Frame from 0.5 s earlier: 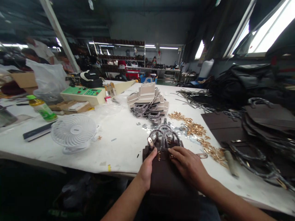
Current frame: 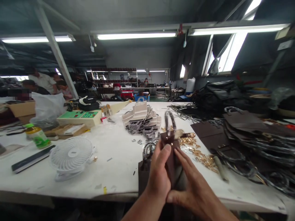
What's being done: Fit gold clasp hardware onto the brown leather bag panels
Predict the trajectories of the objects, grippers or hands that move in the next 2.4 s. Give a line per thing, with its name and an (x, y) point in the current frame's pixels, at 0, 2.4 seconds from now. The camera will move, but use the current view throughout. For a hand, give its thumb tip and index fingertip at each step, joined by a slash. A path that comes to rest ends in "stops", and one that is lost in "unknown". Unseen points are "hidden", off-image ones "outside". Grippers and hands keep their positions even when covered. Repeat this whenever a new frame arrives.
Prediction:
brown leather bag panel with handle: (172, 161) (155, 173)
left hand: (169, 145)/(167, 132) (153, 168)/(154, 169)
right hand: (168, 195)/(177, 152) (158, 160)/(155, 161)

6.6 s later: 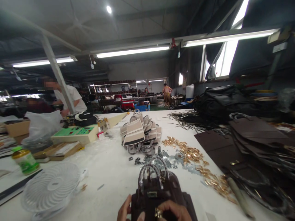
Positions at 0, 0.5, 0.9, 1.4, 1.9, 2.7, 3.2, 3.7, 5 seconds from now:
brown leather bag panel with handle: hidden (155, 216) outside outside stops
small gold clasp piece: hidden (163, 210) (174, 201) (161, 206) (161, 196) (159, 197) (159, 196) (158, 197) (158, 202)

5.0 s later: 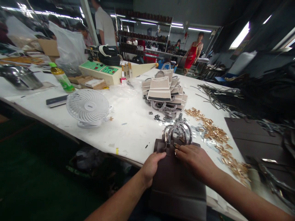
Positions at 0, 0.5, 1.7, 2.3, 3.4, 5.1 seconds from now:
brown leather bag panel with handle: (176, 173) (176, 173) (176, 174) (176, 174) (177, 174) (180, 161)
left hand: (167, 154)/(173, 154) (167, 154)/(173, 155) (166, 154)/(172, 155) (166, 154)/(172, 154) (167, 154)/(172, 152) (178, 157)/(175, 156)

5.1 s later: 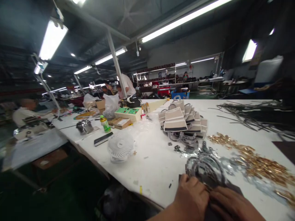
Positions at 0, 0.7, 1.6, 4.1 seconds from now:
brown leather bag panel with handle: (213, 207) outside outside (205, 213)
small gold clasp piece: hidden (213, 198) (219, 197) hidden
left hand: (209, 201)/(205, 200) (192, 194)/(177, 172) (204, 196)/(208, 192) (194, 188)/(200, 186)
right hand: (211, 204)/(211, 206) (217, 203)/(212, 199) (224, 203)/(219, 200) (220, 220)/(218, 196)

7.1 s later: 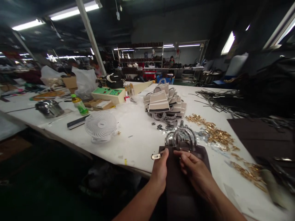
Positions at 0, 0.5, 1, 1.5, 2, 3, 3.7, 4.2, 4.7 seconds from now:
brown leather bag panel with handle: (182, 178) (179, 180) (179, 181) (178, 182) (178, 184) (178, 181) (179, 179) (191, 181) (186, 178)
small gold clasp piece: (180, 158) (178, 163) (176, 161) (176, 157) (173, 155) (173, 154) (171, 151) (191, 166) hidden
left hand: (166, 149)/(172, 155) (165, 151)/(169, 154) (165, 151)/(168, 154) (163, 152)/(168, 153) (166, 153)/(170, 152) (166, 153)/(169, 150) (166, 150)/(168, 149) (178, 154)/(178, 140) (188, 155)/(191, 149)
right hand: (182, 155)/(177, 153) (173, 162)/(174, 161) (178, 164)/(178, 163) (177, 160)/(178, 164) (172, 159)/(175, 165) (172, 156)/(173, 154) (171, 155)/(171, 155) (198, 169)/(196, 165) (190, 173)/(186, 166)

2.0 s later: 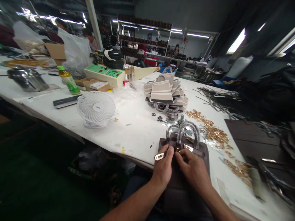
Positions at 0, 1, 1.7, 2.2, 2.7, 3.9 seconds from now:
brown leather bag panel with handle: (181, 178) (181, 176) (182, 173) (196, 178) (188, 173) (199, 170)
small gold clasp piece: (177, 149) (176, 148) (175, 145) (195, 162) hidden hidden
left hand: (171, 147)/(174, 146) (171, 147)/(172, 144) (171, 144)/(172, 142) (185, 149)/(189, 135) (192, 150)/(195, 144) (222, 148)/(218, 152)
right hand: (177, 153)/(178, 159) (176, 150)/(176, 148) (175, 149)/(175, 148) (203, 166)/(200, 161) (192, 168)/(189, 161) (209, 155)/(203, 147)

